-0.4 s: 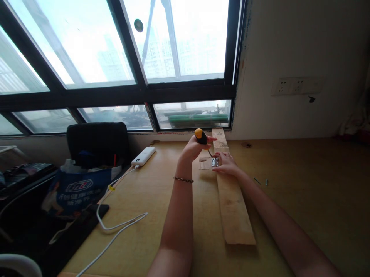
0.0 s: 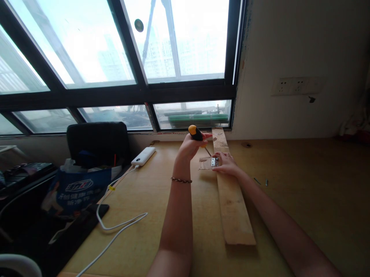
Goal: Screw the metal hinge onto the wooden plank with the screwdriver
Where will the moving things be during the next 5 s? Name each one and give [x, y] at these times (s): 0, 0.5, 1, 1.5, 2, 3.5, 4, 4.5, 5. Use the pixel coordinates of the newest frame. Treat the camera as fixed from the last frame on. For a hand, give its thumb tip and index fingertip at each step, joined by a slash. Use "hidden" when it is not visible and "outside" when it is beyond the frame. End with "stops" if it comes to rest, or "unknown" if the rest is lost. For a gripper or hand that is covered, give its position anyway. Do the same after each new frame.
yellow and black screwdriver: [200, 139] [196, 139] [199, 139] [204, 140] [204, 140] [208, 140] [208, 139] [204, 139] [205, 139]
left hand: [209, 143]/[204, 137] [204, 140]/[199, 136] [207, 140]/[203, 135] [213, 142]/[209, 137] [212, 141]/[208, 137] [219, 141]/[211, 139] [215, 142]/[209, 135] [212, 138]/[203, 133] unknown

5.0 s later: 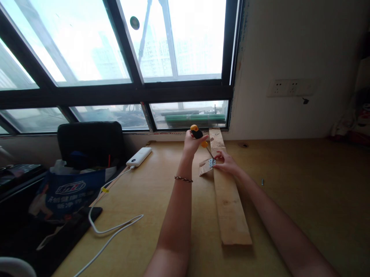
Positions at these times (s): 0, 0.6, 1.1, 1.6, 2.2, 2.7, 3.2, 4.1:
yellow and black screwdriver: [202, 139] [205, 139] [202, 134] [298, 195] [267, 204] [269, 210] [251, 200] [251, 200]
right hand: [214, 166]/[215, 152] [214, 166]/[215, 153] [214, 166]/[215, 152] [262, 170]/[260, 170] [253, 178]/[253, 178] [254, 176]/[253, 177] [254, 172]/[251, 171] [215, 161]/[215, 160]

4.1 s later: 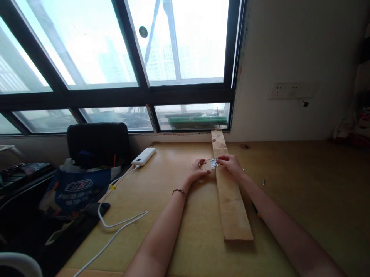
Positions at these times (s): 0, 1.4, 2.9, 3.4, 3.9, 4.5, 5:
small metal screw: [264, 182] [264, 182] [264, 182] [264, 182] [264, 182] [265, 179] [219, 162]

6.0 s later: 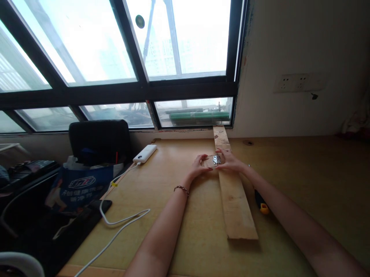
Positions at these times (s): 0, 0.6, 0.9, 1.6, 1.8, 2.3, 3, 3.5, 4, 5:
yellow and black screwdriver: [260, 200] [260, 200] [260, 200] [279, 202] [277, 201] hidden [176, 133] [189, 133] [194, 136] [201, 135]
left hand: [212, 170]/[207, 156] [213, 166]/[207, 150] [262, 201]/[264, 202] [273, 217]/[270, 221] [272, 219]/[273, 221] [282, 231]/[285, 217] [167, 125]/[165, 128] [194, 127]/[187, 128] [201, 132]/[193, 131] [211, 133]/[203, 132]

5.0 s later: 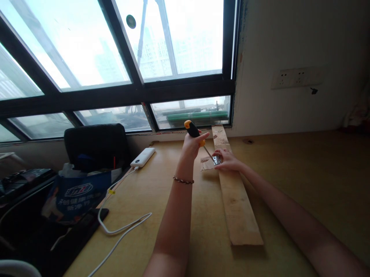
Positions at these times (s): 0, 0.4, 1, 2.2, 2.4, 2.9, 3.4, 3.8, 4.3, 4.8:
yellow and black screwdriver: [198, 137] [202, 135] [204, 135] [206, 135] [207, 136] [205, 137] [203, 135] [207, 135] [201, 136] [206, 137]
left hand: [208, 134]/[201, 133] [213, 134]/[207, 135] [213, 137]/[207, 137] [216, 135]/[211, 132] [219, 131]/[212, 134] [215, 139]/[211, 134] [213, 137]/[204, 138] [216, 138]/[207, 140] [211, 142]/[202, 141] [214, 146]/[210, 137]

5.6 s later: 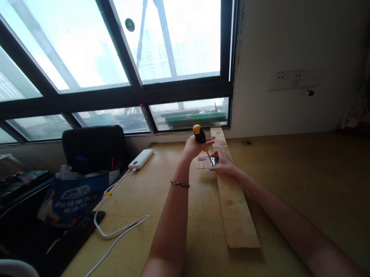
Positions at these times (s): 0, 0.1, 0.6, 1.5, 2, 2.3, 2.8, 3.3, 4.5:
yellow and black screwdriver: [202, 141] [203, 140] [207, 144] [201, 140] [197, 137] [198, 136] [202, 138] [204, 139] [214, 142]
left hand: [213, 144]/[205, 144] [212, 145]/[205, 143] [213, 154]/[214, 144] [210, 145]/[202, 141] [205, 138]/[197, 135] [207, 137]/[198, 135] [213, 141]/[203, 138] [214, 144]/[206, 139] [228, 148]/[220, 142]
right hand: [210, 170]/[214, 156] [210, 170]/[214, 156] [210, 170]/[213, 156] [210, 170]/[213, 156] [210, 170]/[212, 156] [212, 170]/[213, 152] [218, 167]/[218, 152] stops

